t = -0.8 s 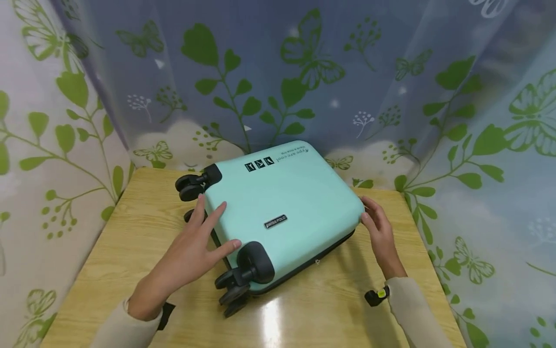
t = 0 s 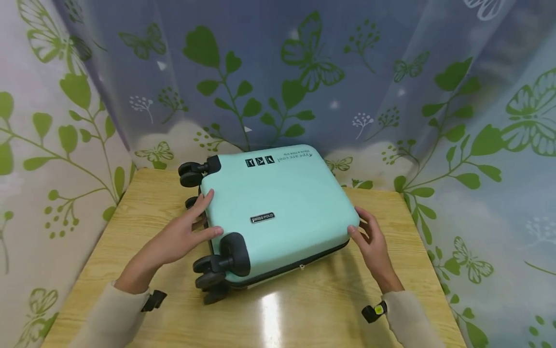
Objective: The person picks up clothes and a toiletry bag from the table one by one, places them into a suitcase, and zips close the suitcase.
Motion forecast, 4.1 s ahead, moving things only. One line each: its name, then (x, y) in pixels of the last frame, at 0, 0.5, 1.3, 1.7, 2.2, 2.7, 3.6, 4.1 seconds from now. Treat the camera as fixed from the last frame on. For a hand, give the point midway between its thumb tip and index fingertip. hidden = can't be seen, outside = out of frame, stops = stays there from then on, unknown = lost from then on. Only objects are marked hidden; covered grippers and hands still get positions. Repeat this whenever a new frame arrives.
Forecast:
left hand: (220, 207) (213, 196) (245, 221) unknown
right hand: (349, 214) (343, 225) (323, 252) (285, 268) (284, 269) (291, 268) (287, 274) (291, 275)

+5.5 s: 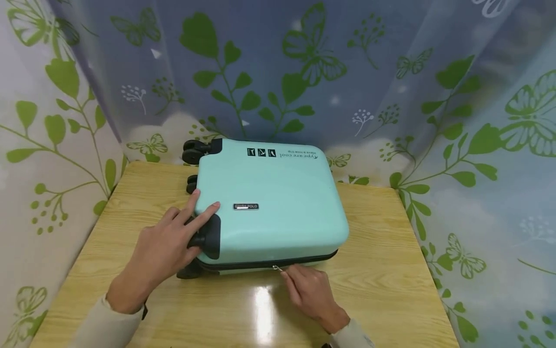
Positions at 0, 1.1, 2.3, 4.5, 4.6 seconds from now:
right hand: (285, 272) (281, 267) (289, 273) (262, 275) (266, 275)

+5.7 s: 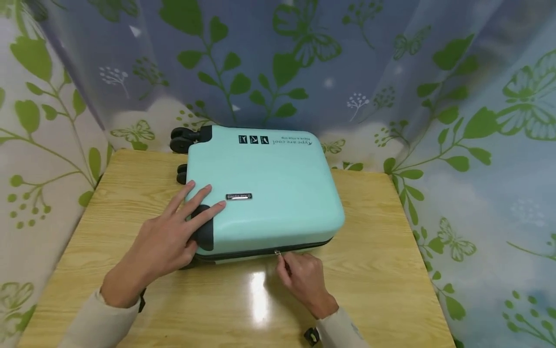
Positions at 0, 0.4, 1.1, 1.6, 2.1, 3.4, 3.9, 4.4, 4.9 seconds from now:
mint green hard-shell suitcase: (262, 190) (263, 191) (252, 193) (247, 196) stops
left hand: (211, 216) (212, 216) (194, 217) (221, 244) (247, 268) (262, 263) stops
right hand: (286, 259) (287, 262) (267, 269) (260, 272) (259, 273) (295, 252) (310, 226) stops

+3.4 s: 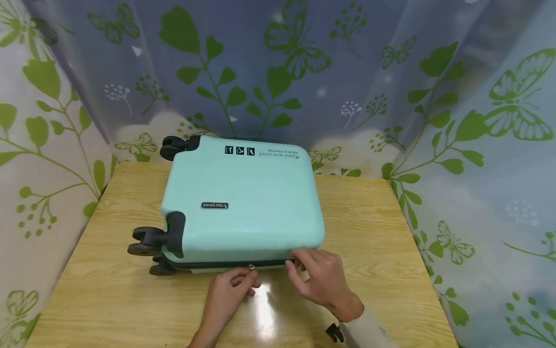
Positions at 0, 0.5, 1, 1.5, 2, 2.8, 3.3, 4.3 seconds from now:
left hand: (259, 268) (255, 269) (255, 270) (256, 268) (250, 269) (229, 269) (230, 268) (252, 267)
right hand: (290, 256) (305, 230) (304, 230) (307, 230) (302, 230) (305, 228) (300, 233) (298, 238)

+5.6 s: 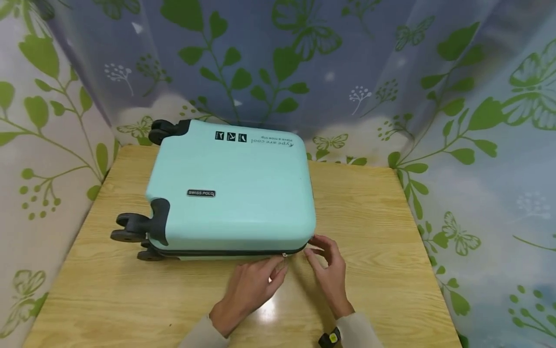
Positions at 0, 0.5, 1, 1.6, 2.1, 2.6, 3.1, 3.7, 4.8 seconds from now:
left hand: (284, 262) (273, 247) (243, 209) (239, 222) (238, 222) (238, 222) (239, 222) (200, 212) (195, 209)
right hand: (304, 240) (282, 257) (287, 256) (298, 254) (315, 245) (316, 221) (314, 210) (310, 211) (313, 196)

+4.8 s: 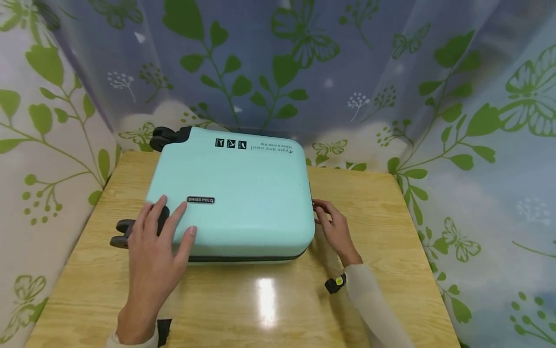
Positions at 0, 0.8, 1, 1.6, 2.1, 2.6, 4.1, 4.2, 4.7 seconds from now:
mint green hard-shell suitcase: (231, 195) (231, 195) (231, 195) (235, 202) (245, 206) (257, 211) (272, 217) (272, 215) (271, 211)
left hand: (195, 215) (188, 231) (188, 232) (190, 230) (193, 217) (195, 203) (213, 172) (215, 169) (219, 161)
right hand: (312, 201) (297, 153) (291, 149) (300, 160) (317, 176) (331, 196) (339, 243) (339, 245) (335, 249)

